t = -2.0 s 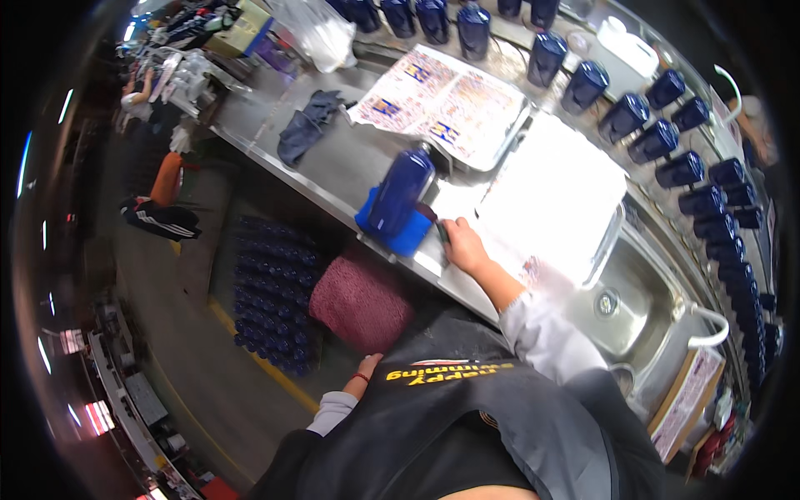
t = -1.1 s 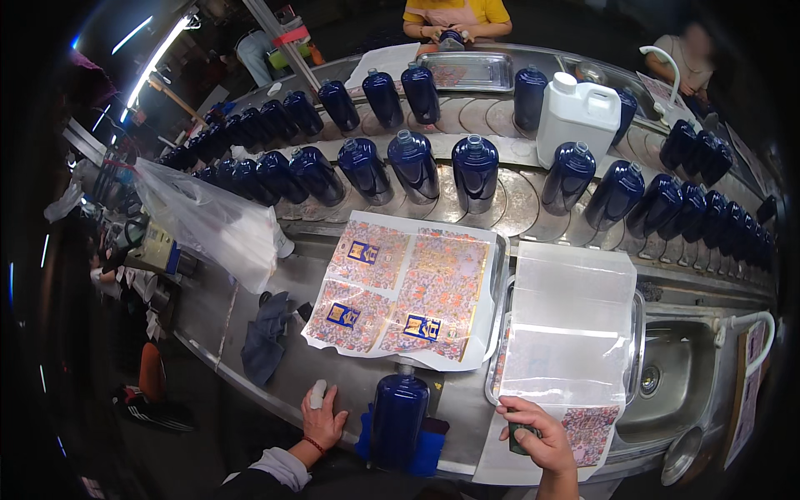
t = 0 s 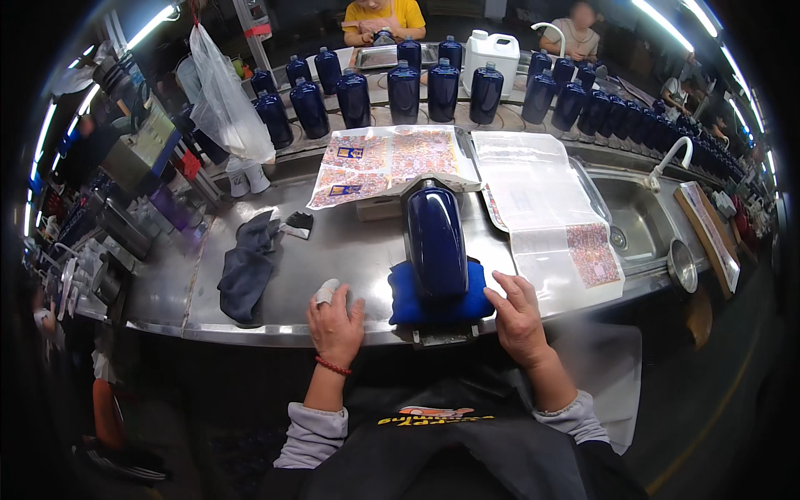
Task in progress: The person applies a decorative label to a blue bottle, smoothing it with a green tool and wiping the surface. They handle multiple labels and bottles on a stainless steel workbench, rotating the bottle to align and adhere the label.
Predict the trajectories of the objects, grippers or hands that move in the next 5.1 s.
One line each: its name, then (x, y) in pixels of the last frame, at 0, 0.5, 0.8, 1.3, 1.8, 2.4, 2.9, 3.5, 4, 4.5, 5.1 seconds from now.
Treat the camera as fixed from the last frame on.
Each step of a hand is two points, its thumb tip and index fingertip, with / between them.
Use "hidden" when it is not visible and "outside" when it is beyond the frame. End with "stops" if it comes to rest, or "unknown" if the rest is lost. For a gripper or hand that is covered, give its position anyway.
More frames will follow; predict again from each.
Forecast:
dark blue bottle: (435, 240) (435, 240) (435, 240) (434, 237) (434, 238) (443, 204) stops
large white backing sheet: (531, 179) (531, 179) (531, 179) (531, 179) (531, 179) (531, 179) (508, 189) (507, 193) stops
left hand: (361, 302)/(345, 287) (383, 307)/(363, 282) (425, 330)/(403, 267) (421, 302)/(383, 253) (418, 298)/(386, 258) (410, 302)/(394, 274) (390, 297)/(376, 282) (389, 298)/(376, 282) (382, 293)/(367, 273) (383, 295)/(372, 279) (382, 299)/(372, 283)
right hand: (504, 307)/(489, 290) (495, 307)/(481, 285) (487, 306)/(478, 282) (473, 304)/(467, 277) (561, 288)/(554, 266) (560, 166)/(552, 158) (482, 137)/(470, 136) (478, 129)/(477, 130) (497, 126)/(496, 126) (486, 136)/(468, 128) (482, 139)/(467, 142)

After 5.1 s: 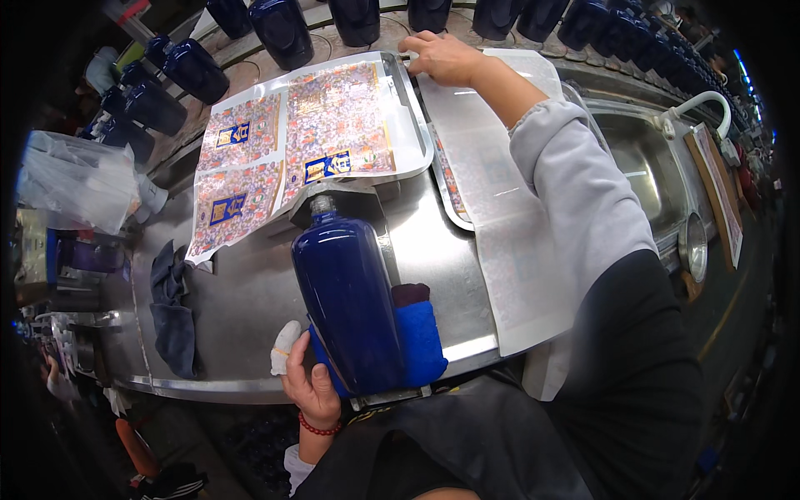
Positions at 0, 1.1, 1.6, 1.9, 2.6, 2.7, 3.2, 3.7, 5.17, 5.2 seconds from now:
large white backing sheet: (481, 140) (522, 161) (537, 199) (541, 160) (494, 121) (491, 120) (488, 116) (525, 130) (496, 174) (497, 174)
left hand: (319, 365)/(304, 334) (308, 365)/(280, 325) (526, 208)/(532, 163) (525, 132)/(515, 127) (408, 46)/(424, 58) (398, 47)/(415, 59) (374, 46)/(390, 55) (525, 33)/(522, 34) (550, 95)/(563, 95) (549, 100)/(560, 100)
right hand: (433, 68)/(411, 74) (523, 111)/(521, 111) (565, 207)/(564, 203) (621, 186)/(618, 159) (591, 158)/(595, 134) (587, 157)/(588, 133) (591, 150)/(588, 144) (590, 158)/(590, 156) (575, 132)/(575, 128) (576, 133)/(576, 129)

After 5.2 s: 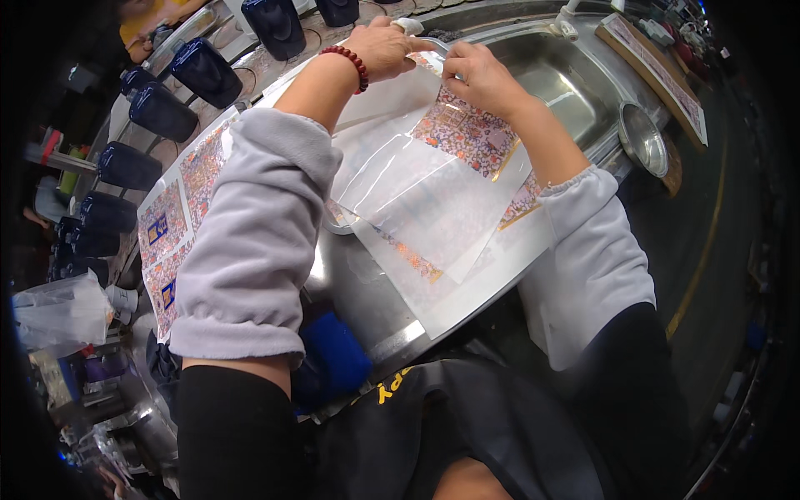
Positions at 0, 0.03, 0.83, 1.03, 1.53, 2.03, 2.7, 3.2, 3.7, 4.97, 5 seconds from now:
green scraper: hidden hidden hidden hidden (513, 159) hidden hidden hidden (655, 292) hidden hidden
large white backing sheet: (394, 156) (394, 156) (390, 164) (388, 163) (366, 146) (347, 135) (253, 69) (173, 48) hidden hidden hidden
torn paper piece with floral decal: (465, 135) (465, 135) (449, 142) (453, 138) (423, 149) (437, 164) (422, 161) (428, 166) (427, 204) stops
white sheet with one floral decal: (462, 278) (462, 278) (462, 278) (462, 278) (462, 278) (462, 278) (462, 278) (462, 278) hidden (434, 285) (437, 283)
left hand: (404, 58)/(421, 50) (407, 63)/(423, 56) (401, 66)/(398, 64) (398, 67)/(395, 62) (376, 50)/(377, 49) (344, 30)/(343, 31) outside unknown
right hand: (449, 80)/(447, 76) (449, 81)/(448, 77) (426, 105)/(427, 100) (462, 108)/(461, 103) (445, 157)/(443, 156) (452, 198)/(442, 190) (457, 217)/(451, 212) (444, 226)/(440, 199) (702, 313)/(690, 233) (496, 316)/(494, 293) (506, 307)/(506, 285)

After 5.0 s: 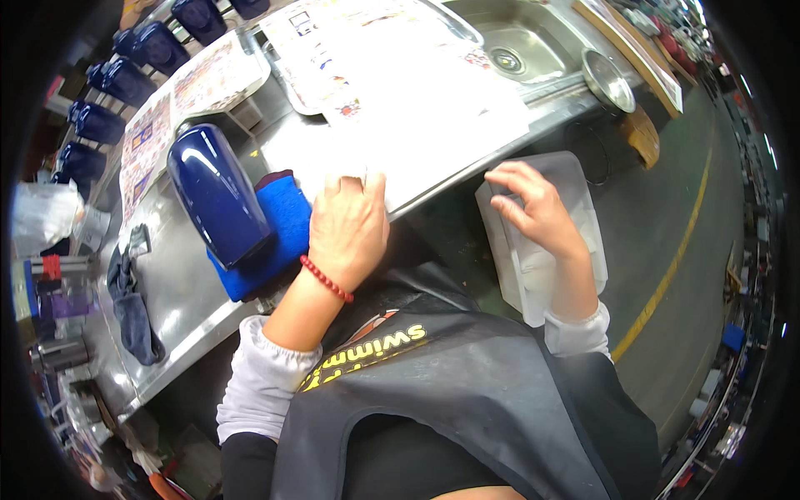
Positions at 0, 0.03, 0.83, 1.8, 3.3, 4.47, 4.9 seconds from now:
green scraper: hidden hidden (508, 216) (530, 161) (478, 167) hidden hidden
white sheet with one floral decal: (425, 144) (428, 144) (432, 138) (420, 77) (422, 119) (496, 134) (477, 134)
wooden board: hidden hidden (412, 188) (431, 140) (442, 152) (514, 182) (517, 182)
left hand: (378, 214)/(378, 185) (378, 204)/(380, 176) (374, 180)/(385, 152) (345, 133)/(341, 114) (312, 114)/(320, 96) (404, 160)/(425, 133) (422, 181)/(427, 152)
right hand: (490, 208)/(484, 183) (499, 198)/(495, 174) (519, 173)/(486, 156) (515, 114)/(510, 118) (473, 115)/(456, 115) (528, 176)/(518, 190) (547, 69)/(516, 34)

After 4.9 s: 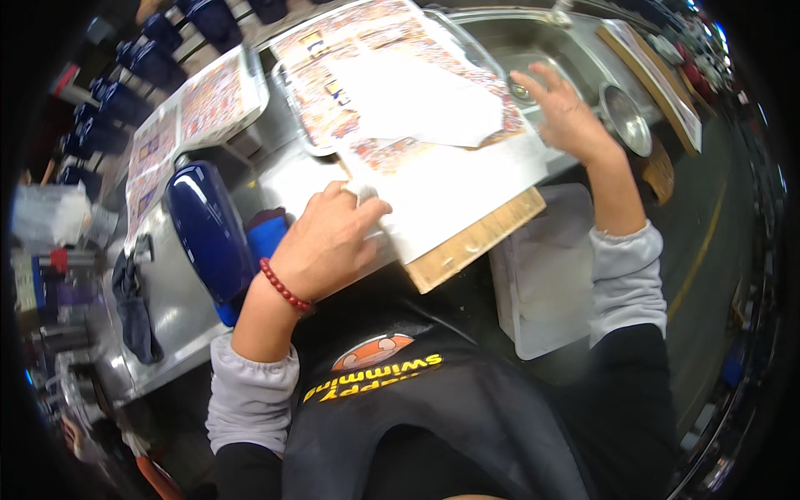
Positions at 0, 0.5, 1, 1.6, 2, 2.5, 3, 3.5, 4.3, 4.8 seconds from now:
torn paper piece with floral decal: (425, 102) (407, 91) (419, 31) outside outside (162, 61) (122, 108) (155, 86) (378, 36) (391, 60)
floral decal sheet with blue logos: (369, 62) (369, 62) (369, 62) (369, 62) (369, 62) (369, 62) (388, 94) (391, 80) stops
floral label with blue logo: (312, 43) (312, 43) (312, 43) (312, 43) (312, 43) (312, 43) (312, 43) (327, 25) hidden hidden
left hand: (369, 235)/(378, 209) (270, 160)/(276, 140) (266, 61)/(269, 51) (264, 61)/(261, 41) outside (114, 39)/(127, 21) (87, 79)/(89, 64) (133, 26)/(141, 17) (369, 6)/outside (353, 30)/(369, 21)
right hand: (553, 113)/(521, 71) (494, 54)/(494, 52) outside outside unknown

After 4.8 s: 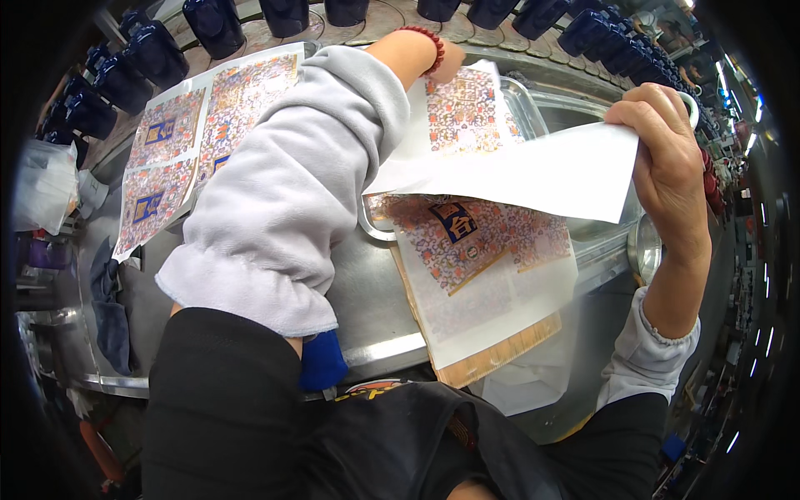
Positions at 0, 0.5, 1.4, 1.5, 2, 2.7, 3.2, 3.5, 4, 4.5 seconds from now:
dark blue bottle: (248, 312) (248, 312) (248, 312) (240, 299) (239, 298) (247, 302) (249, 303) (249, 302) (237, 301) (250, 300)
torn paper piece with floral decal: (450, 115) (433, 115) (350, 143) stops
floral decal sheet with blue logos: (494, 194) (481, 178) (453, 154) stops
floral label with blue logo: hidden hidden (398, 81) (398, 81) (398, 81) (396, 80) (386, 57) (413, 17) (579, 121) (579, 189)
left hand: (432, 74)/(448, 68) (440, 94)/(449, 60) (260, 393)/(191, 301) (273, 374)/(200, 307) (280, 369)/(201, 311) (287, 370)/(211, 326) (285, 367)/(214, 325) (280, 366)/(211, 321) (270, 374)/(191, 314) (285, 371)/(208, 316)
right hand: (628, 130)/(616, 119) (584, 86)/(576, 77) (591, 199)/(585, 189) (582, 206)/(576, 197) (574, 159)/(576, 162) (401, 63)/(404, 46) (396, 27)/(402, 23) outside (594, 129)/(593, 141) (585, 175)/(596, 178)

